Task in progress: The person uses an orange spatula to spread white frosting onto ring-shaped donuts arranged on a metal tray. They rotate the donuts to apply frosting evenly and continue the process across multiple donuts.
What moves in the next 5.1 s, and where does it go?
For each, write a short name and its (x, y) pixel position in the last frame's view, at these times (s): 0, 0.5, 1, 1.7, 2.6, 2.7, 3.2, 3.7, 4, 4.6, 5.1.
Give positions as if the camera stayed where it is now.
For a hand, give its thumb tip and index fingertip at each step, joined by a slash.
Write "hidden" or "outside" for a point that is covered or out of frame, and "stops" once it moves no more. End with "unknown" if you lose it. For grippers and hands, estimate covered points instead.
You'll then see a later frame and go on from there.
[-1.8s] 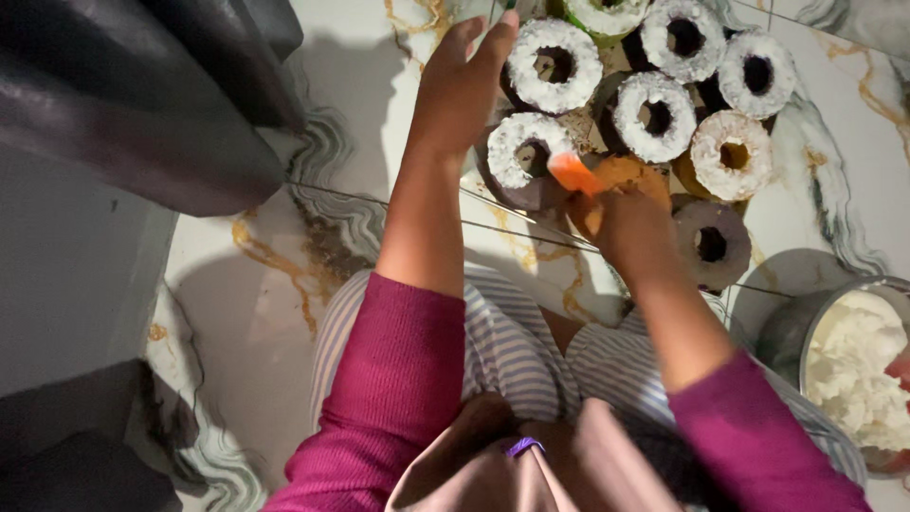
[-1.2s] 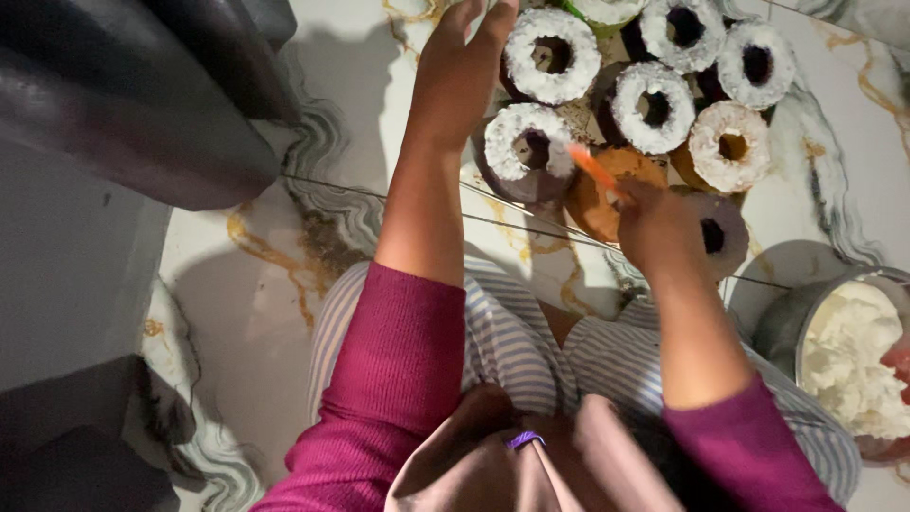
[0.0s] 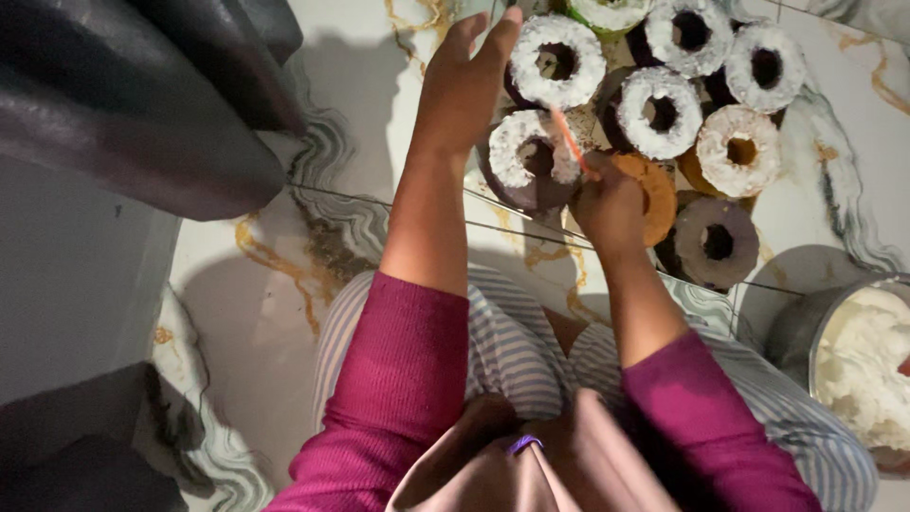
orange spatula: (572, 144) (588, 179) (572, 192) (585, 187) (546, 219) (528, 227) (536, 205) (545, 186) (552, 204) (564, 202) (613, 200)
right hand: (580, 183)/(575, 168) (613, 217)/(600, 202) (599, 222)/(589, 215) (600, 230)/(595, 212) (566, 266)/(557, 238) (557, 266)/(549, 237) (556, 265)/(546, 243) (581, 218)/(586, 203) (593, 230)/(592, 219) (597, 223)/(608, 204) (654, 226)/(649, 209)

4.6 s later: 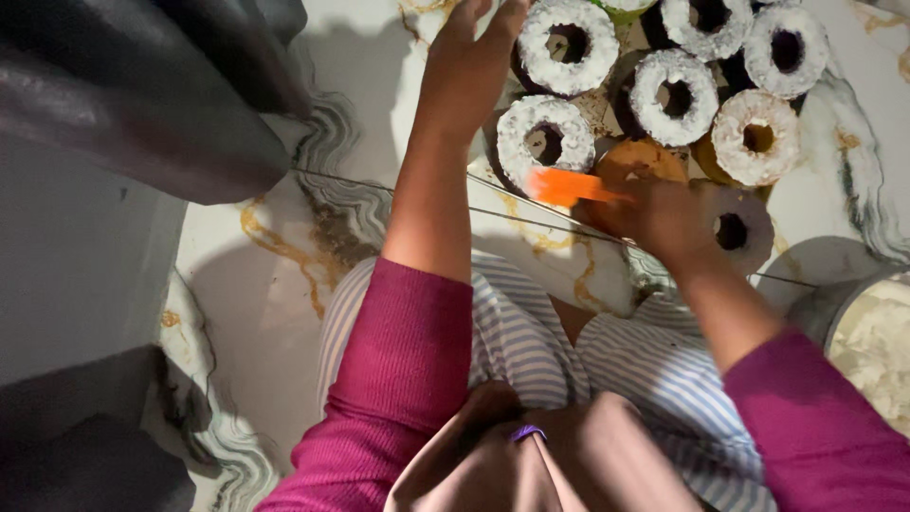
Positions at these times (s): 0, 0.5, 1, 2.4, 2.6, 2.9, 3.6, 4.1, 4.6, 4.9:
orange spatula: (574, 186) (626, 184) (560, 217) (532, 165) (564, 193) (601, 130) (551, 218) (814, 240) (820, 364) (846, 380)
left hand: (521, 1)/outside outside outside outside outside outside (535, 12)/(501, 9) (573, 146)/(542, 159) (564, 180)/(550, 172) (571, 169)/(554, 157)
right hand: (609, 207)/(620, 188) (668, 210)/(663, 193) (598, 250)/(599, 242) (570, 200)/(565, 184) (614, 222)/(598, 203) (630, 173)/(630, 151) (577, 258)/(579, 249) (846, 308)/(836, 287) (849, 395)/(847, 389) (890, 423)/(871, 407)

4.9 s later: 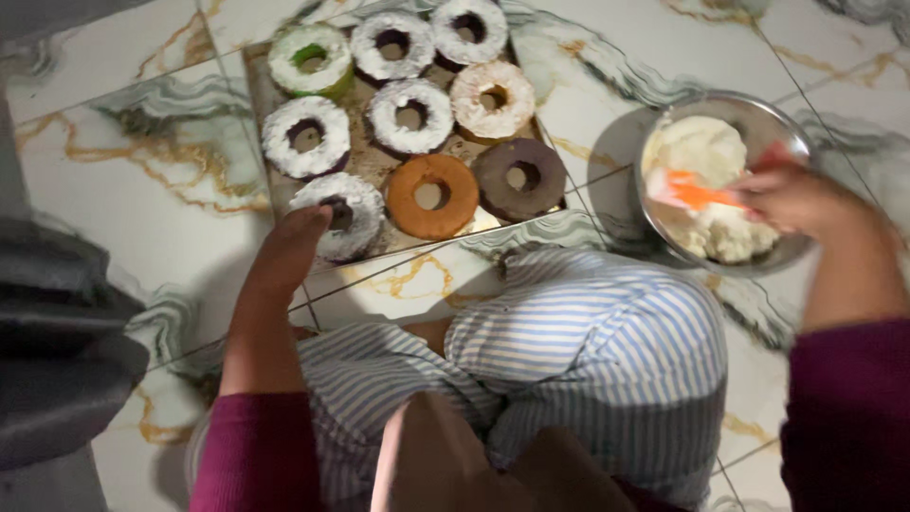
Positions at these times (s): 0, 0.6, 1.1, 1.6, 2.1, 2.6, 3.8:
orange spatula: (695, 193) (431, 164) (417, 187) (425, 175) (408, 175) (393, 183) (406, 189)
left hand: (324, 213)/(324, 209) (286, 198)/(266, 193) (279, 181)/(260, 182) (277, 183)/(264, 183) (280, 185)/(269, 185) (278, 178)/(270, 183) (280, 177)/(256, 175)
right hand: (744, 201)/(729, 199) (476, 178)/(455, 162) (464, 194)/(453, 191) (457, 181)/(449, 176) (447, 182)/(434, 176) (436, 186)/(429, 180) (438, 199)/(431, 194)

